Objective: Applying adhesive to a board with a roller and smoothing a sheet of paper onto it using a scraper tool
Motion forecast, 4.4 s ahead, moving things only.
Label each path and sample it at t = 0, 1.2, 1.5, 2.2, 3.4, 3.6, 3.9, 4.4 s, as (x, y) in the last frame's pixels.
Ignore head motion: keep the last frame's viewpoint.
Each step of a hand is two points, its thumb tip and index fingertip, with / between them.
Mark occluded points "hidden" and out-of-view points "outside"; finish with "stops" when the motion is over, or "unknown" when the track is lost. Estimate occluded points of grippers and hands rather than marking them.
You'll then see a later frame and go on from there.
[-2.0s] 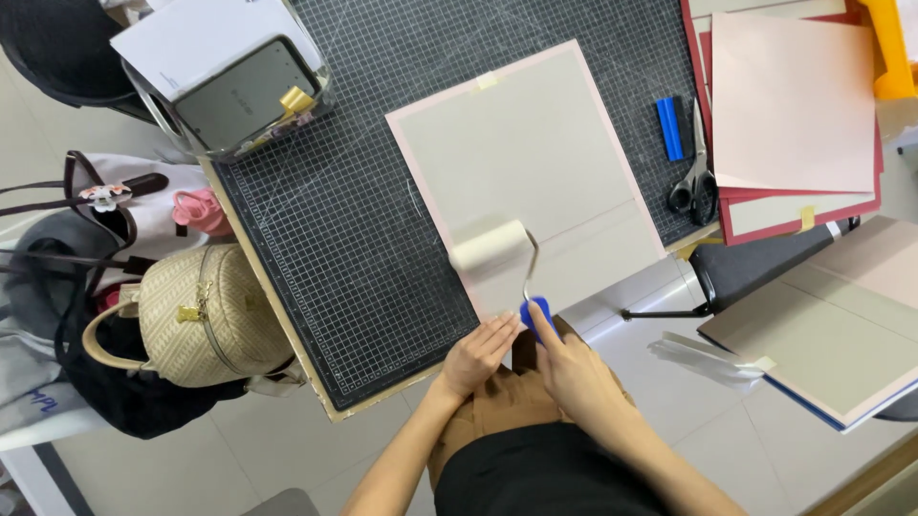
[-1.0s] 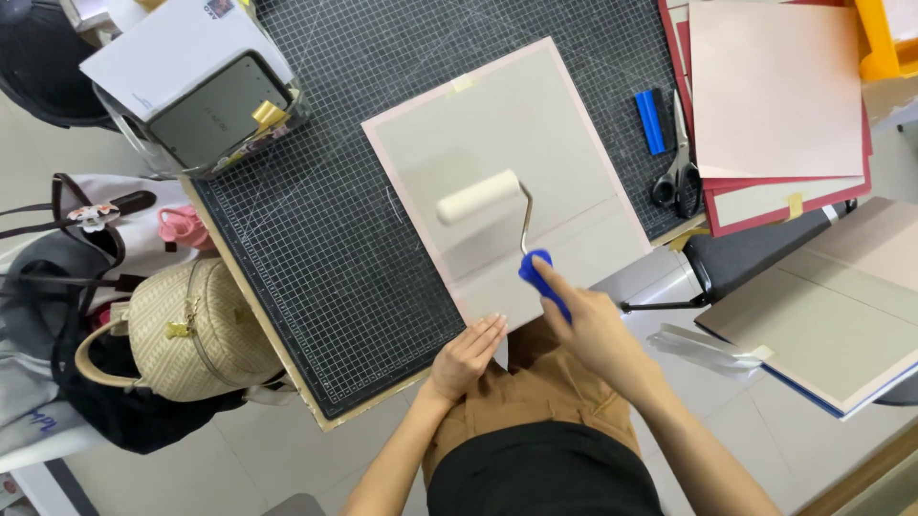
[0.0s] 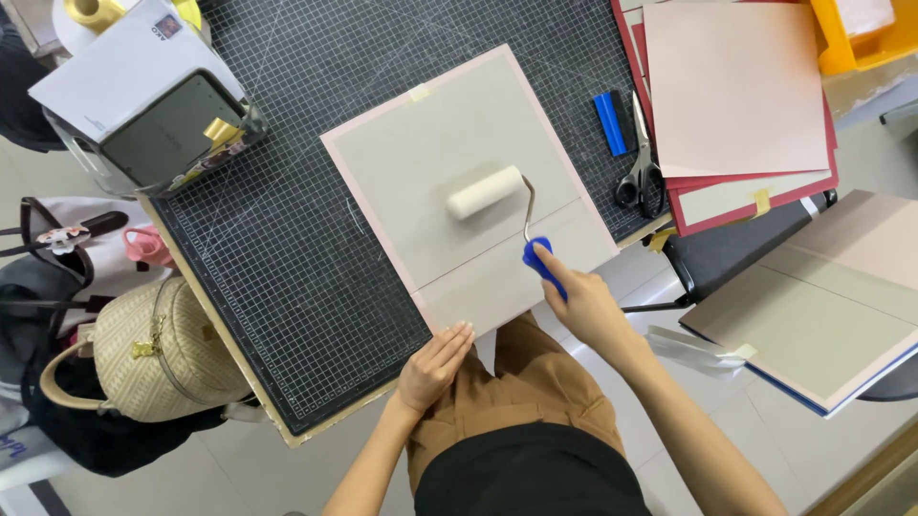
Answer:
paint roller with blue handle: (528, 219) (586, 250) (589, 251) (580, 206) (611, 232) (567, 151) (517, 74) (550, 265)
right hand: (546, 285)/(534, 250) (610, 319)/(601, 279) (608, 321)/(600, 282) (599, 275)/(593, 237) (638, 299)/(628, 258) (592, 203)/(577, 169) (547, 116)/(524, 87) (578, 338)/(557, 297)

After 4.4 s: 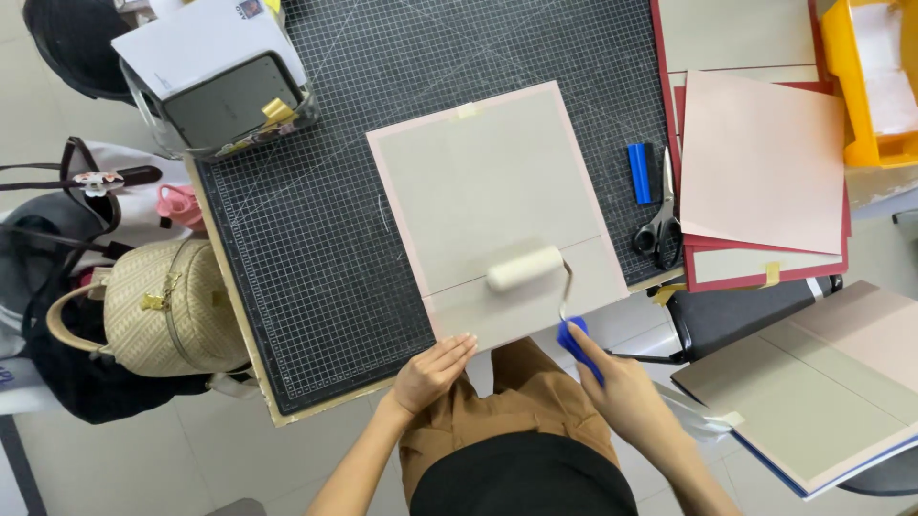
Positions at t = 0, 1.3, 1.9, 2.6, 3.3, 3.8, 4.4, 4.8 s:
paint roller with blue handle: (564, 295) (491, 326) (489, 311) (829, 157) outside outside hidden hidden
pink paper sheet: (763, 163) (763, 163) (763, 163) (763, 163) (763, 163) (753, 174) (667, 183) (533, 205)
left hand: (469, 357)/(476, 349) (457, 359)/(467, 348) (450, 355)/(470, 350) (463, 365)/(478, 350) (663, 224)/(663, 215) (658, 228)/(662, 222) (565, 182)/(564, 158) (422, 231)/(402, 218)
right hand: (580, 371)/(566, 328) (500, 411)/(490, 361) (489, 396)/(486, 348) (809, 221)/(855, 176) (807, 183)/(847, 186) (820, 221)/(824, 218) (751, 209)/(743, 197) (638, 208)/(626, 190)

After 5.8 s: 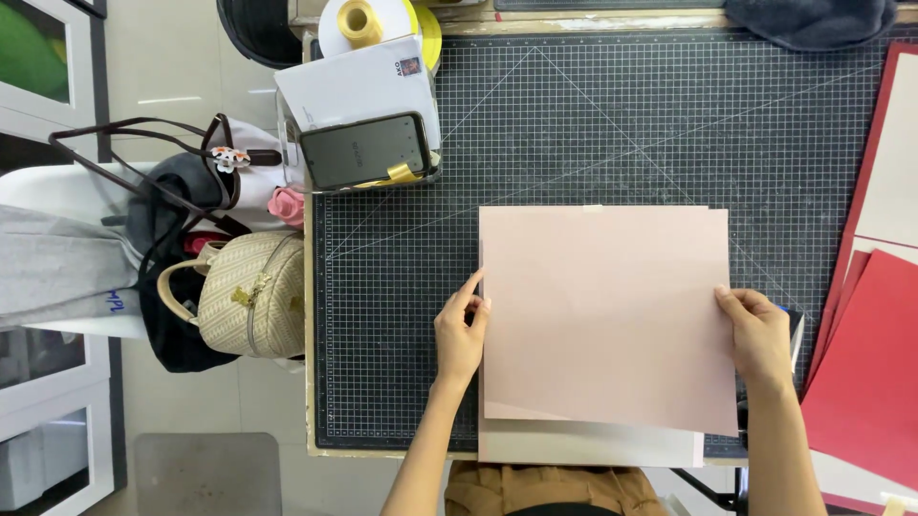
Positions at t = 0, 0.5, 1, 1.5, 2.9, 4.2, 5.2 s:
pink paper sheet: (607, 317) (602, 315) (600, 311) (601, 311) (596, 310) (595, 304) (589, 294)
left hand: (484, 302)/(482, 271) (482, 296)/(483, 264) (480, 293)/(482, 262) (481, 292)/(481, 262) (479, 296)/(482, 264) (480, 293)/(483, 263) (531, 437)/(525, 402)
right hand: (721, 289)/(715, 300) (713, 285)/(708, 293) (710, 280)/(706, 297) (709, 279)/(704, 296) (695, 283)/(692, 290) (697, 284)/(700, 290) (645, 426)/(659, 394)

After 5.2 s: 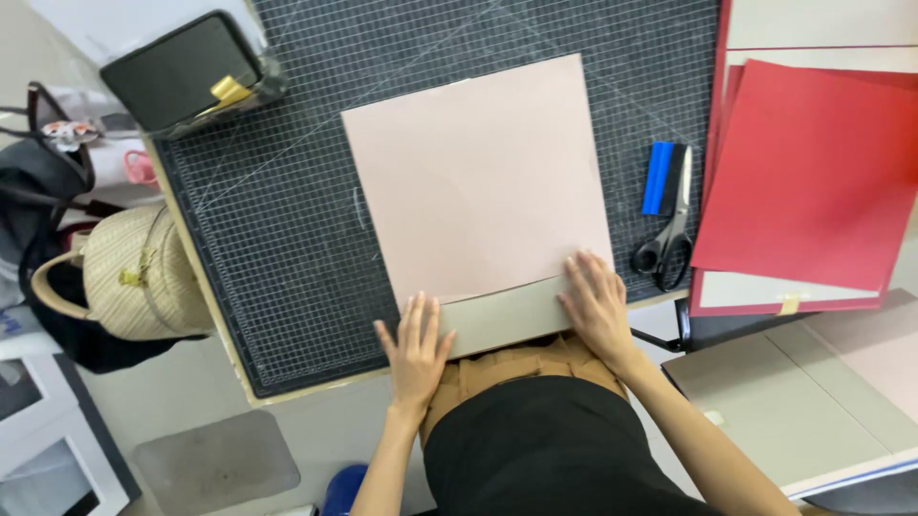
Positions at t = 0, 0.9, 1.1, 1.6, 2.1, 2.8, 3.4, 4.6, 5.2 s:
blue scraper with black edge: (663, 179) (663, 179) (663, 179) (663, 179) (663, 179) (663, 179) (663, 179) (556, 124) (403, 91)
left hand: (455, 332)/(439, 301) (455, 332)/(430, 300) (455, 332)/(428, 300) (446, 325)/(414, 296) (368, 152)/(324, 140) (353, 114)/(316, 120) (363, 126)/(318, 103) (485, 281)/(460, 221) (481, 288)/(444, 223)
right hand: (561, 294)/(566, 261) (558, 296)/(578, 255) (558, 297)/(576, 257) (566, 288)/(579, 251) (582, 85)/(590, 83) (573, 64)/(577, 60) (620, 100)/(647, 82) (558, 139)/(576, 121) (404, 104)/(400, 62)

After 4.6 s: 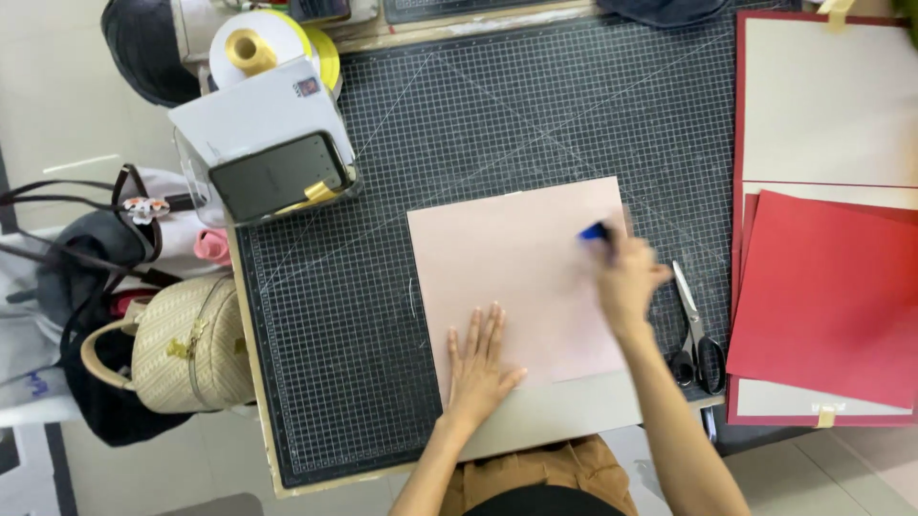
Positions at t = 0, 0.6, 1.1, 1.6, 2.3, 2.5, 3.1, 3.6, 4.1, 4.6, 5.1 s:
blue scraper with black edge: (597, 234) (465, 201) (503, 187) (542, 186) (415, 202) (418, 257) (411, 247) (467, 329) (511, 306) (496, 224) (528, 230)
left hand: (525, 374)/(504, 315) (517, 379)/(488, 315) (520, 376)/(491, 313) (523, 374)/(495, 312) (522, 374)/(494, 313) (525, 373)/(498, 317) (502, 370)/(512, 335) (488, 391)/(521, 360) (491, 385)/(525, 354) stops
right hand: (596, 246)/(613, 231) (461, 208)/(464, 176) (507, 198)/(509, 163) (536, 190)/(560, 163) (425, 206)/(403, 181) (441, 248)/(404, 239) (440, 235)/(399, 225) (487, 325)/(459, 322) (536, 309)/(508, 297) (505, 225)/(492, 209) (545, 235)/(533, 213)

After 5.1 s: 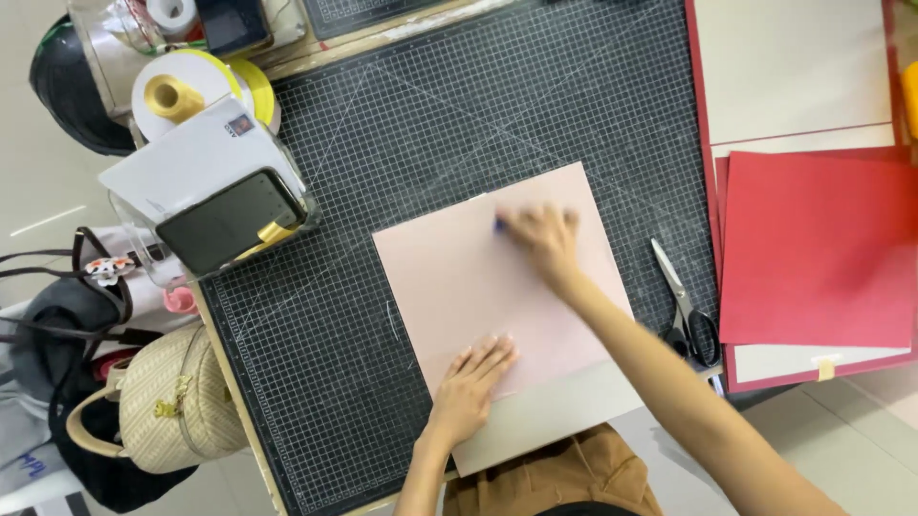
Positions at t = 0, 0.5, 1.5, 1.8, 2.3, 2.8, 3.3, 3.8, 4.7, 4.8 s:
blue scraper with black edge: (502, 225) (526, 288) (599, 293) (567, 173) (561, 176) (524, 170) (485, 190) (573, 159) (486, 192) (466, 198)
left hand: (485, 387)/(516, 350) (489, 382)/(518, 348) (507, 375)/(516, 346) (506, 376)/(516, 348) (507, 378)/(518, 350) (489, 293)/(464, 261) (488, 294)/(461, 264) (490, 290)/(463, 261) (473, 293)/(457, 262) (472, 295)/(455, 265)
right hand: (520, 228)/(503, 207) (544, 300)/(524, 284) (622, 285)/(595, 281) (567, 177)/(560, 155) (563, 174)/(554, 160) (558, 189)/(536, 153) (491, 207)/(487, 168) (568, 164)/(590, 132) (481, 199)/(490, 167) (461, 212)/(465, 175)

